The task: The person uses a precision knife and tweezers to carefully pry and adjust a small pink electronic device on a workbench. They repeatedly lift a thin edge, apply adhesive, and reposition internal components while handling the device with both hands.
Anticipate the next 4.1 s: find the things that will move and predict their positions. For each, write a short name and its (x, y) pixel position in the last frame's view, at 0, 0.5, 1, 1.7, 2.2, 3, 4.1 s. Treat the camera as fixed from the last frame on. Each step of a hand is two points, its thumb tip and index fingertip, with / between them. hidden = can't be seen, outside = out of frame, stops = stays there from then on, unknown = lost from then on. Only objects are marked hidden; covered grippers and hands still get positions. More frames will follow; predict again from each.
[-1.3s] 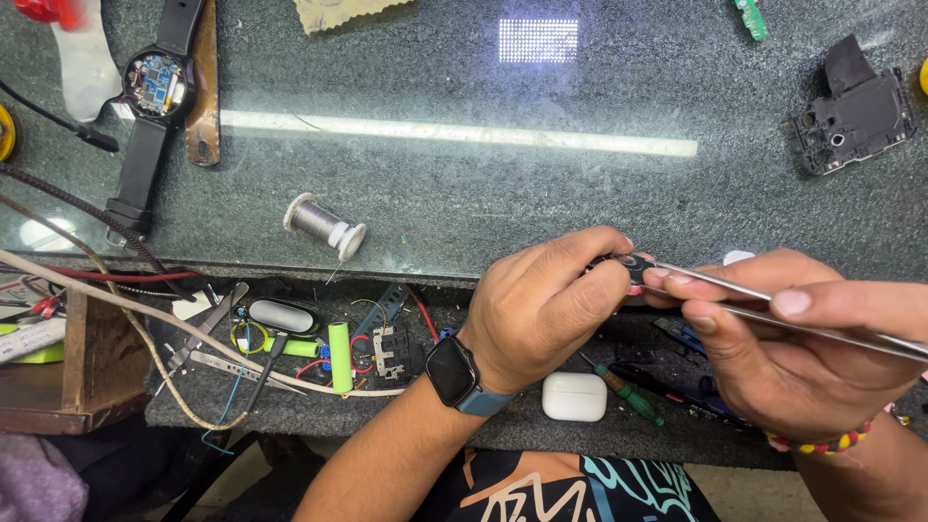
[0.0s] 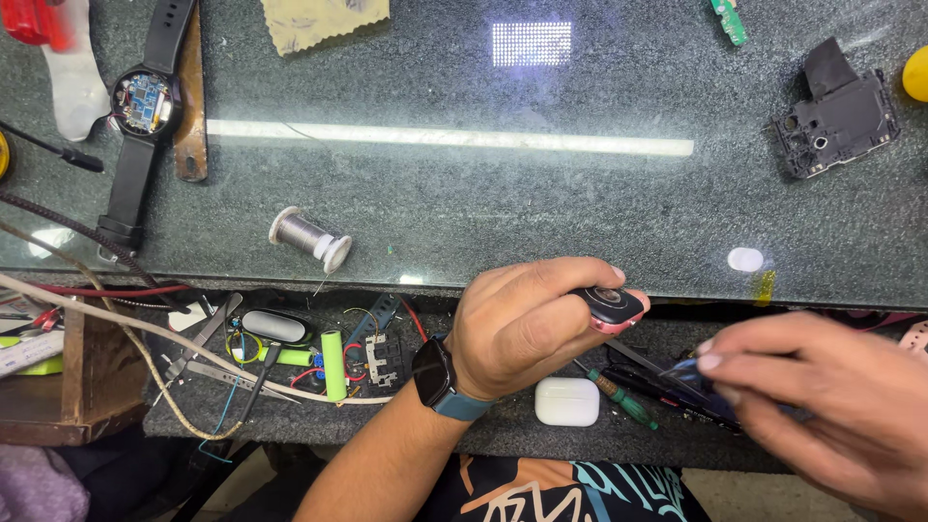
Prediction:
small pink and black electronic device: (612, 307) (621, 301) (615, 296) (630, 298) (629, 292) (626, 290) (619, 292)
blue-handled precision knife: (693, 370) (706, 320) (730, 316) (696, 317) (682, 310) (679, 300) (701, 306)
left hand: (636, 320)/(598, 307) (616, 319)/(609, 301) (616, 315)/(610, 302) (617, 309)/(617, 297) (617, 302)/(618, 285) (624, 297)/(618, 276) (616, 309)/(625, 295)
right hand: (742, 399)/(725, 362) (704, 363)/(660, 312) (705, 354)/(671, 300) (711, 368)/(675, 318) (701, 364)/(668, 318) (703, 361)/(662, 311) (717, 350)/(667, 300)

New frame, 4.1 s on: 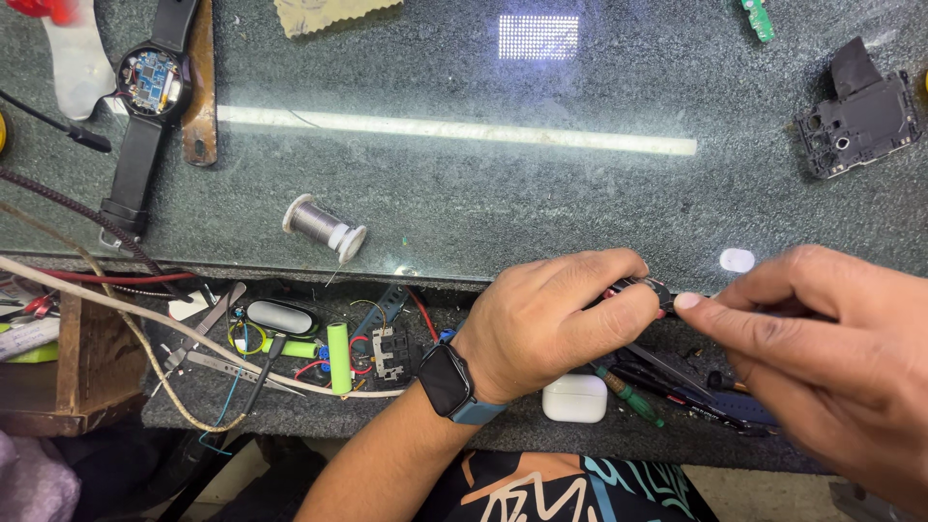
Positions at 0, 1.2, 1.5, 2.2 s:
blue-handled precision knife: (718, 307) (703, 305) (697, 299) (699, 285)
left hand: (634, 310)/(646, 296) (630, 305)/(642, 286) (632, 303)/(634, 285) (657, 298)/(627, 277)
right hand: (733, 353)/(683, 302) (730, 380)/(687, 309) (720, 364)/(678, 305) (695, 326)/(669, 287)

